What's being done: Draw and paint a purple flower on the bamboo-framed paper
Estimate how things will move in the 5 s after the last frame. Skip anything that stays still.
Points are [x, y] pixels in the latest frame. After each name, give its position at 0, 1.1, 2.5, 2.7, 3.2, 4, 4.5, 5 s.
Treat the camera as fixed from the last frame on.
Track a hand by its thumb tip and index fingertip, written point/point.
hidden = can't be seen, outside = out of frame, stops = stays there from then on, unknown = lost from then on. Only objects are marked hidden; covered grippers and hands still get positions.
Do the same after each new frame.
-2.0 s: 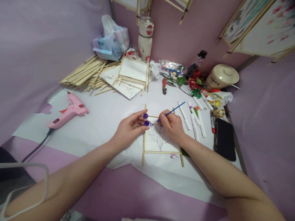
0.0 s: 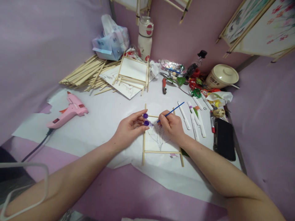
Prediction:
blue paintbrush: [169, 113] [169, 113] [169, 113] [169, 113] [183, 112] [198, 147] [204, 154] [185, 152]
small purple paint pot with open lid: [146, 120] [146, 120] [146, 120] [146, 119] [145, 119] [143, 117] [150, 125] [152, 129]
left hand: [149, 127]/[148, 111] [149, 127]/[148, 111] [150, 127]/[148, 111] [149, 128]/[148, 111] [149, 127]/[147, 110] [147, 125]/[145, 107] [149, 132]/[152, 115] [150, 136]/[155, 120]
right hand: [161, 115]/[160, 123] [161, 116]/[160, 123] [162, 115]/[161, 122] [162, 115]/[161, 122] [173, 110]/[166, 116] [190, 141]/[182, 138] [191, 143]/[184, 141] [171, 144]/[165, 138]

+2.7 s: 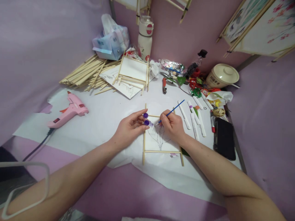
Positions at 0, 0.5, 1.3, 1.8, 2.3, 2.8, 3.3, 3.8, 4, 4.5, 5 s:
blue paintbrush: [169, 112] [183, 111] [198, 146] [204, 153] [185, 151] [183, 148] [182, 147] [184, 147] [188, 145] [181, 117] [174, 120]
small purple paint pot with open lid: [146, 119] [145, 119] [143, 116] [150, 125] [152, 129] [152, 131] [153, 130] [153, 131] [153, 130] [145, 118] [144, 117]
left hand: [149, 127]/[148, 110] [149, 127]/[147, 110] [147, 124]/[145, 107] [149, 132]/[152, 114] [151, 135]/[155, 119] [151, 136]/[157, 121] [151, 136]/[157, 121] [151, 137]/[157, 121] [150, 136]/[156, 121] [148, 126]/[146, 109] [148, 125]/[146, 109]
right hand: [162, 115]/[161, 122] [173, 110]/[166, 116] [190, 140]/[182, 137] [191, 143]/[184, 140] [171, 143]/[165, 137] [168, 140]/[163, 136] [169, 141]/[164, 136] [170, 140]/[165, 135] [173, 139]/[169, 134] [174, 115]/[169, 119] [166, 119]/[163, 123]

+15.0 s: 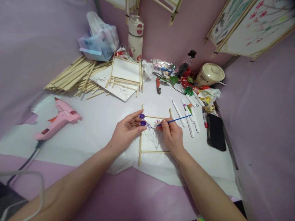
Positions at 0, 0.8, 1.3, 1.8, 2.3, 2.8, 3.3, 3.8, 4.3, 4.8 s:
blue paintbrush: [171, 122] [171, 122] [169, 122] [169, 121] [169, 122] [169, 121] [174, 122] [192, 135] [179, 135] [178, 133]
small purple paint pot with open lid: [143, 120] [143, 120] [143, 120] [143, 120] [143, 120] [142, 120] [142, 119] [145, 123] [149, 127] [149, 128]
left hand: [147, 128]/[143, 110] [147, 128]/[143, 111] [147, 128]/[143, 111] [147, 128]/[143, 111] [147, 128]/[143, 111] [147, 127]/[143, 110] [147, 128]/[143, 111] [149, 130]/[146, 113] [150, 135]/[150, 118] [149, 134]/[150, 117]
right hand: [163, 121]/[160, 124] [163, 121]/[160, 124] [162, 122]/[159, 125] [161, 122]/[159, 125] [161, 122]/[158, 125] [161, 122]/[159, 125] [166, 121]/[162, 125] [179, 130]/[172, 129] [167, 132]/[160, 129] [167, 131]/[160, 128]

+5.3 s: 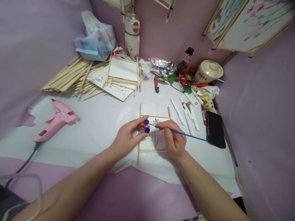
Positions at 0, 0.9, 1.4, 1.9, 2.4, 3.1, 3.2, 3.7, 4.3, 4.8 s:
blue paintbrush: [177, 132] [171, 121] stops
small purple paint pot with open lid: [147, 126] [143, 122] stops
left hand: [148, 134]/[148, 116] [147, 129]/[144, 112] stops
right hand: [166, 130]/[158, 127] [163, 121]/[160, 125] stops

